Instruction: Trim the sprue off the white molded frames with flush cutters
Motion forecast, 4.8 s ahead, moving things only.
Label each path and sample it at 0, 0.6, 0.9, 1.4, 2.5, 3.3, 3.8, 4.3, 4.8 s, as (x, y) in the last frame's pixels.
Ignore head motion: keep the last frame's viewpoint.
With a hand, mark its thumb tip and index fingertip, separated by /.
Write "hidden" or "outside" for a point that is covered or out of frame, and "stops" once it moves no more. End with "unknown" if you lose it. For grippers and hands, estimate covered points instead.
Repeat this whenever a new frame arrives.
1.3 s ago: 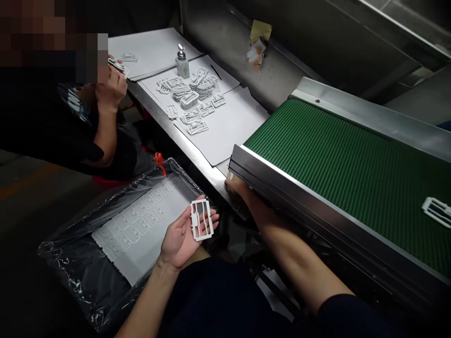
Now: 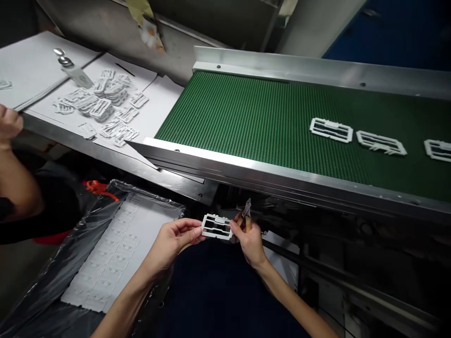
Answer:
flush cutters with tan handles: (245, 216) (239, 225) (252, 246) (256, 260) (283, 243) (273, 245) (275, 245) (276, 242) (269, 236)
white molded plastic frame: (217, 227) (221, 239) (229, 263) (235, 269) (239, 256) (245, 253) (245, 253) (247, 240) (247, 241)
left hand: (205, 229)/(205, 226) (215, 229)/(213, 237) (229, 246)/(229, 252) (241, 250)/(230, 258) (248, 240)/(250, 240) (250, 227)/(264, 248) (251, 228)/(264, 252) (247, 215)/(255, 224) (248, 215)/(254, 224)
right hand: (231, 221)/(234, 222) (230, 233)/(231, 233) (255, 262)/(244, 244) (275, 275)/(260, 251) (287, 251)/(293, 257) (280, 255)/(282, 246) (282, 252)/(287, 251) (267, 247)/(272, 253) (256, 239)/(259, 242)

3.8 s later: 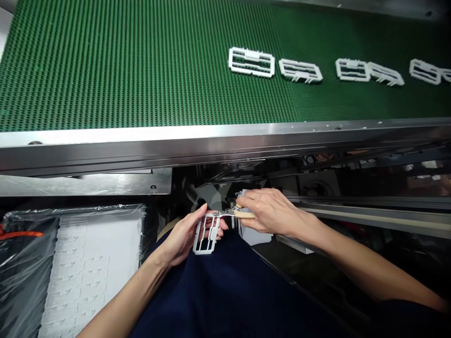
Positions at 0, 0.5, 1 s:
white molded plastic frame: (206, 234) (208, 218) (208, 220)
left hand: (207, 206)/(226, 224) (201, 193)/(213, 199) (202, 194)/(212, 200)
right hand: (244, 215)/(247, 212) (229, 217)/(235, 219) (219, 212)/(223, 213)

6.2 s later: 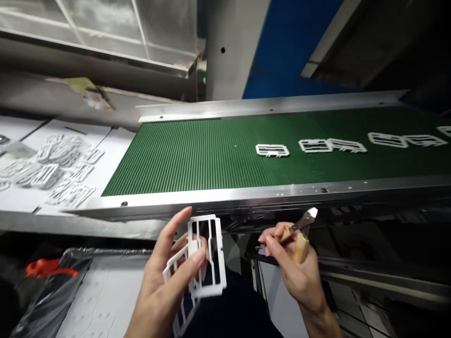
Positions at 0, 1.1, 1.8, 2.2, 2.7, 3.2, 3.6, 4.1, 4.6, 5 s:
flush cutters with tan handles: (300, 234) (235, 245) (227, 262) (223, 273) (225, 279) (232, 280) (230, 281) (229, 281) (217, 288) (219, 278)
white molded plastic frame: (180, 291) (187, 283) (181, 320) (177, 294) (186, 289) (183, 301) (182, 303) (182, 308) (181, 299) (189, 307)
white molded plastic frame: (207, 255) (209, 255) (210, 294) (208, 309) (209, 313) (207, 317) (207, 320) (206, 327) (204, 313) (209, 298)
left hand: (195, 255)/(183, 225) (196, 252)/(194, 236) (209, 282)/(211, 292) (199, 284)/(205, 278) (206, 279)/(208, 288) (207, 276)/(203, 288) (208, 278)/(203, 290) (211, 284)/(203, 296) (203, 267)/(206, 262) (207, 273)/(217, 268)
right hand: (272, 240)/(274, 237) (220, 262)/(225, 260) (213, 301)/(216, 275) (209, 322)/(212, 287) (208, 323)/(213, 291) (247, 283)/(238, 277) (250, 281)/(236, 275) (244, 274)/(247, 277) (199, 336)/(206, 302) (198, 309)/(212, 281)

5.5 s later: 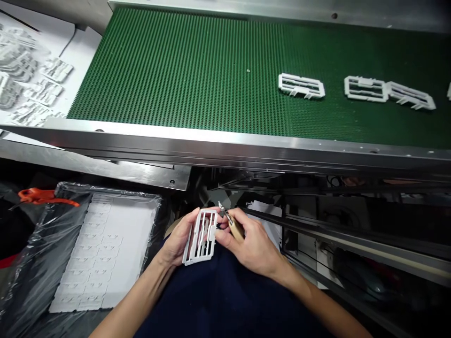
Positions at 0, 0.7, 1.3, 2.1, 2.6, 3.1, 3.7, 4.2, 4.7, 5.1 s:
flush cutters with tan handles: (231, 222) (237, 212) (234, 219) (228, 208) (270, 230) (326, 261) (252, 220) (195, 221) (159, 226) (145, 216)
white molded plastic frame: (195, 239) (193, 239) (192, 230) (199, 226) (228, 227) (266, 229) (219, 216) (180, 220) (139, 226) (125, 216)
white molded plastic frame: (206, 235) (198, 229) (195, 221) (215, 214) (254, 224) (306, 239) (233, 213) (184, 218) (144, 223) (128, 211)
left hand: (201, 207)/(217, 210) (197, 206)/(215, 206) (193, 200)/(207, 197) (208, 199)/(209, 201) unknown
right hand: (215, 235)/(220, 225) (227, 219)/(235, 212) (224, 224)/(230, 221) (210, 231)/(213, 226) unknown

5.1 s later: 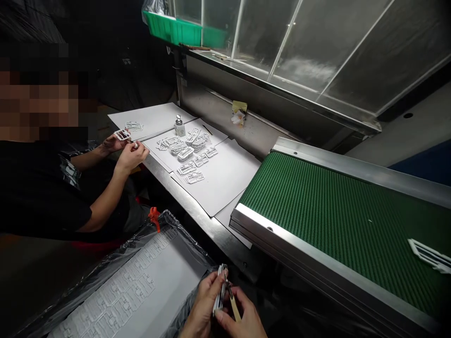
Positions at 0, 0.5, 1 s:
flush cutters with tan handles: (233, 302) (241, 281) (246, 266)
white molded plastic frame: (219, 289) (195, 175) (195, 179)
white molded plastic frame: (223, 285) (198, 174) (195, 178)
left hand: (223, 267)/(226, 276) (204, 181)/(201, 174) (190, 189)/(184, 180)

